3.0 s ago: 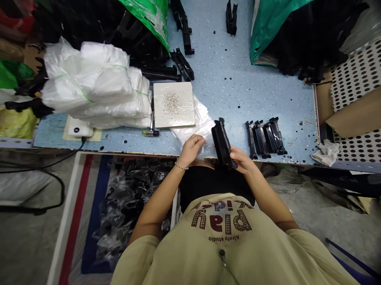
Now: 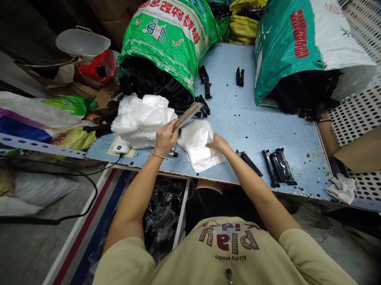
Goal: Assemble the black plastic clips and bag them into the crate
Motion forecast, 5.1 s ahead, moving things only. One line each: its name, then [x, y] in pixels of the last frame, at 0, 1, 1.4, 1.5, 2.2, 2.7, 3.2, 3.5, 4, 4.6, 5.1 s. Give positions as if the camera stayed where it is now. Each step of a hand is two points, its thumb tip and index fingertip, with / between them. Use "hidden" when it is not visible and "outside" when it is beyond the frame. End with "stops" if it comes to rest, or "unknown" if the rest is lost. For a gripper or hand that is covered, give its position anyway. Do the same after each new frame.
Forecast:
black plastic clip: [250, 163] [250, 163] [247, 162] [246, 164] [233, 176] [222, 176] [219, 175] [215, 161] [150, 194] hidden hidden
black plastic clip: [271, 168] [271, 168] [271, 168] [271, 168] [271, 168] [271, 168] [271, 168] [271, 168] [271, 168] [262, 164] [228, 175]
square beige tile: [188, 116] [196, 126] stops
loose stack of clear bags: [201, 146] [206, 162] [206, 157] stops
left hand: [175, 130]/[178, 119] [186, 142]/[192, 134] [215, 166]/[213, 166] [214, 165]/[214, 168] [208, 161]/[208, 164] [201, 164]/[210, 155] [201, 165]/[208, 149] [211, 178]/[224, 165] [156, 197]/[159, 193] [196, 174]/[195, 175] [212, 163]/[210, 164]
right hand: [207, 146]/[212, 139] [213, 157]/[217, 153] [249, 171]/[255, 163] [248, 175]/[255, 165] [239, 184]/[233, 188] [231, 181]/[225, 185] [227, 177]/[219, 185] [220, 168]/[217, 173] [247, 172]/[246, 162] [262, 176]/[270, 164] [242, 184]/[232, 186]

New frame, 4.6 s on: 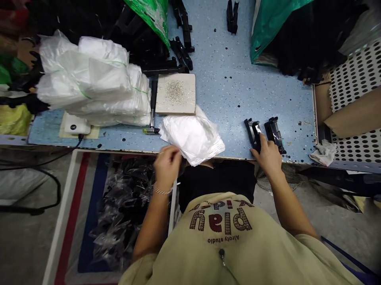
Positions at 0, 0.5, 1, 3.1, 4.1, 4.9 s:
black plastic clip: [254, 135] [218, 150] [220, 149] hidden hidden hidden
black plastic clip: [275, 135] [275, 135] [275, 135] [271, 131] [215, 152] [227, 148]
left hand: [182, 153]/[182, 154] [200, 138]/[198, 140] [189, 137]/[196, 137] unknown
right hand: [253, 148]/[261, 135] [233, 158]/[222, 161] [228, 153]/[216, 157] [265, 132]/[272, 123] [226, 156]/[221, 162] [236, 148]/[224, 159]

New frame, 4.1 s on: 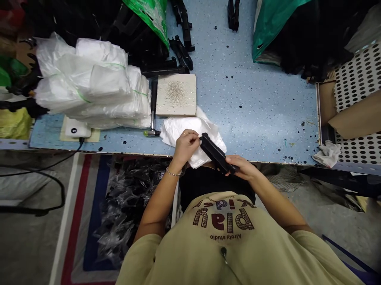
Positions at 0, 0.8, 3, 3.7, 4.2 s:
black plastic clip: [217, 154] [229, 151] hidden hidden hidden
left hand: [197, 139]/[198, 142] [196, 139]/[195, 135] unknown
right hand: [228, 160]/[223, 165] [238, 151]/[226, 162] [219, 163]/[217, 159] [244, 113]/[241, 110] [166, 54]/[164, 45]

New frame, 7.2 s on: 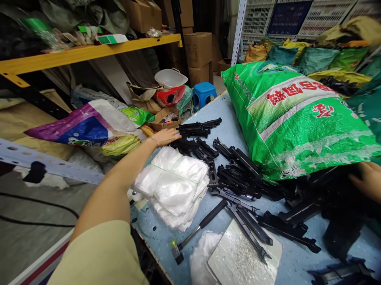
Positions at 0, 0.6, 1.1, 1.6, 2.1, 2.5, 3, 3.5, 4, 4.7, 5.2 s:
square beige tile: [245, 256] [245, 256] [245, 256] [245, 256] [245, 256] [245, 256] [245, 256] [245, 256] [245, 256] [241, 252] [238, 224]
loose stack of clear bags: [204, 260] [204, 260] [204, 260] [204, 260] [204, 260] [204, 260] [204, 260] [204, 260] [204, 260] [217, 266] [224, 270]
bright green woven sack: [295, 119] [293, 118] [294, 117] [290, 117] [292, 116] [292, 115] [299, 116] [299, 112] [292, 124] stops
bunch of black plastic parts: [196, 128] [196, 128] [210, 129] [237, 154] [271, 185] hidden hidden hidden hidden hidden hidden
left hand: [174, 139]/[182, 139] [211, 143]/[230, 134] [202, 141]/[202, 134] [228, 165]/[231, 155] [255, 192]/[263, 174] [233, 119]/[226, 113] unknown
right hand: [345, 175]/[347, 171] [343, 175]/[338, 171] [344, 172]/[339, 168] [344, 170]/[345, 171] [344, 170]/[342, 169] [343, 171]/[342, 170] [343, 172]/[342, 169] [343, 172]/[339, 161] outside/[371, 262] [264, 262]/[275, 236] [259, 219]/[267, 211]

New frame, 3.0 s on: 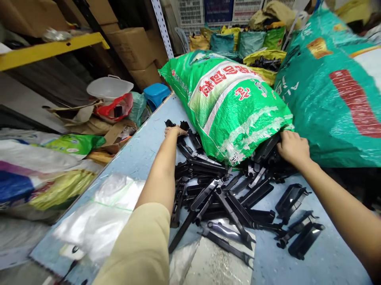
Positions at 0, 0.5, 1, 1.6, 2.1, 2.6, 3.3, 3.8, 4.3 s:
square beige tile: [223, 257] [223, 257] [223, 257] [215, 249] [208, 223] [204, 212] [205, 222] stops
loose stack of clear bags: [183, 265] [183, 265] [183, 265] [209, 265] [212, 268] [209, 262] outside outside outside
bright green woven sack: [229, 103] [228, 100] [229, 119] stops
black plastic clip: [302, 234] [302, 234] [302, 234] [302, 234] [302, 234] [302, 234] [302, 234] [305, 235] [318, 236]
right hand: [280, 140]/[280, 138] [279, 141]/[276, 132] [321, 221]/[308, 208] [237, 249]/[244, 218] [227, 211]/[233, 199] [223, 191]/[225, 189] [247, 231]/[244, 218] [294, 243]/[308, 231] [319, 245]/[323, 242]

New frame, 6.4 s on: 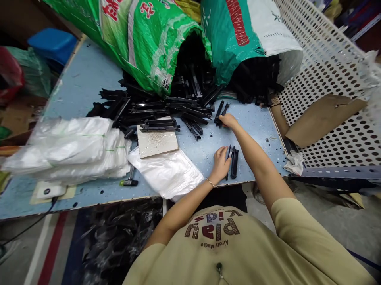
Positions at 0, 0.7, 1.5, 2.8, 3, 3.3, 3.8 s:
black plastic clip: [221, 113] [214, 154] [218, 164] [221, 155] stops
black plastic clip: [196, 116] [196, 116] [194, 117] [195, 154] [193, 154] [212, 164] [209, 166]
black plastic clip: [192, 127] [192, 127] [192, 127] [192, 127] [192, 127] [190, 126] [192, 154]
left hand: [230, 158]/[229, 148] [221, 149]/[219, 150] [219, 159]/[215, 153] [201, 151]/[190, 138] [195, 148]/[191, 141] [211, 161]/[208, 154] [198, 148]/[186, 134]
right hand: [219, 116]/[220, 122] [218, 135]/[220, 138] [201, 122]/[198, 113] [201, 175]/[208, 173] [199, 168]/[208, 175] [193, 126]/[196, 123] [202, 145]/[204, 140]

